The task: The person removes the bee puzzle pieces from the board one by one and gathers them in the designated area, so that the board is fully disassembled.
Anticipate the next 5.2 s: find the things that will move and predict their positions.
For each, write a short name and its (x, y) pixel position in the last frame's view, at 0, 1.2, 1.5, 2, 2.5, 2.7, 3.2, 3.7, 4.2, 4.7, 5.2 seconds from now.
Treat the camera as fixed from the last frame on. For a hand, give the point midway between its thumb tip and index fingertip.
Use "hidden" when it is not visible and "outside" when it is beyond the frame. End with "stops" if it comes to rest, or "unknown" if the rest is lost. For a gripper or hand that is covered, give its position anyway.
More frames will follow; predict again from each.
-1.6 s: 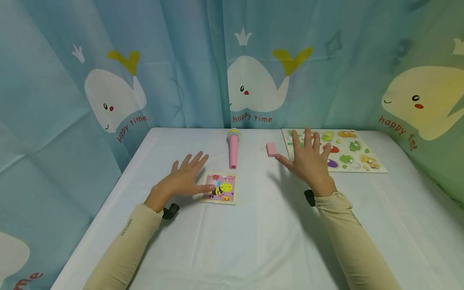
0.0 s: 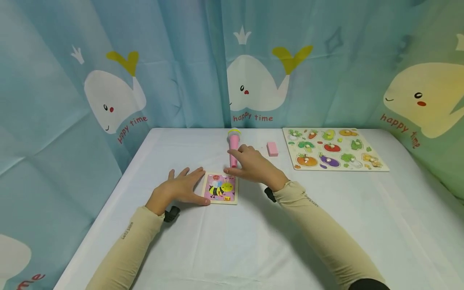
right hand: (236, 162) (218, 182) (218, 183) (218, 183) (219, 183) (219, 182) (218, 182) (220, 182) (219, 179) (218, 178) (223, 173)

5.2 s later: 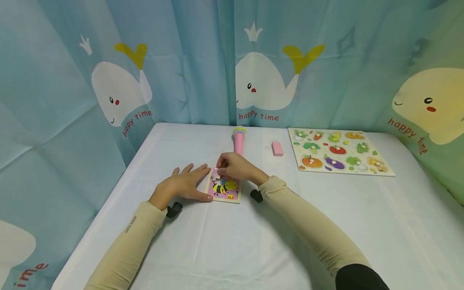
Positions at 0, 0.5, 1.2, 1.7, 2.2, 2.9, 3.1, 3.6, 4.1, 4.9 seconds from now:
pink corner jigsaw piece: (217, 173) (226, 170) (251, 169) (269, 169) (286, 167) (319, 164) (330, 165) (344, 170) (347, 180) (348, 180)
right hand: (227, 171) (238, 166) (261, 165) (280, 164) (296, 164) (330, 159) (342, 159) (357, 166) (360, 177) (359, 169)

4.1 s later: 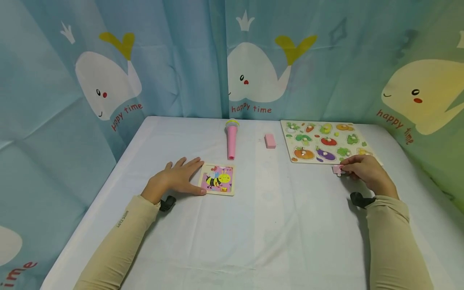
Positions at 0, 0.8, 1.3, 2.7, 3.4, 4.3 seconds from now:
right hand: (350, 168) (349, 159) (327, 148) (247, 148) (230, 160) (224, 172)

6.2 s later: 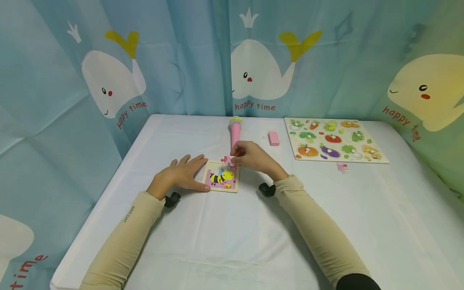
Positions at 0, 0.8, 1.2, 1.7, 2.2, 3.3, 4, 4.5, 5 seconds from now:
pink jigsaw piece with red flower tab: (228, 160) (248, 156) (261, 154) (279, 152) (291, 151) (333, 151) (352, 158) (360, 164) (359, 168)
right hand: (241, 159) (262, 154) (275, 153) (293, 151) (304, 149) (344, 145) (365, 153) (375, 160) (374, 166)

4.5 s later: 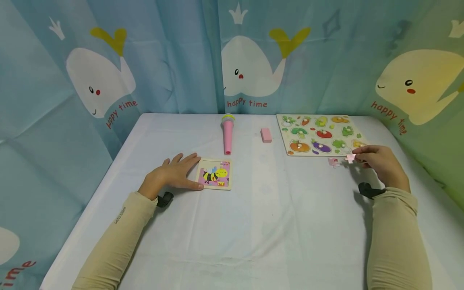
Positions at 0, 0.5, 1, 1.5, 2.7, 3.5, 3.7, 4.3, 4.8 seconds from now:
right hand: (364, 154) (363, 159) (365, 161) (367, 157) (365, 145) (351, 142) (344, 141) (299, 136) (258, 144)

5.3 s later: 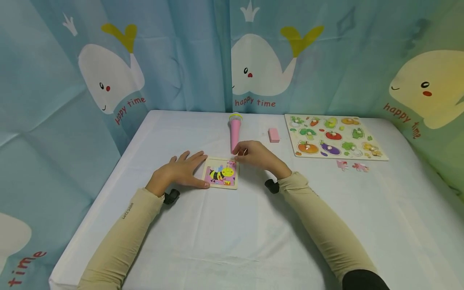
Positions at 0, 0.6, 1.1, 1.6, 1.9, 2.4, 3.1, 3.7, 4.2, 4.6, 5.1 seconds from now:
pink jigsaw piece with yellow tab: (231, 164) (232, 165) (231, 164) (230, 162) (230, 163) (230, 162) (238, 157) (252, 153) (265, 152) (278, 152) (289, 152)
right hand: (244, 157) (237, 167) (238, 167) (238, 163) (238, 162) (240, 159) (250, 155) (263, 150) (276, 150) (289, 149) (301, 149)

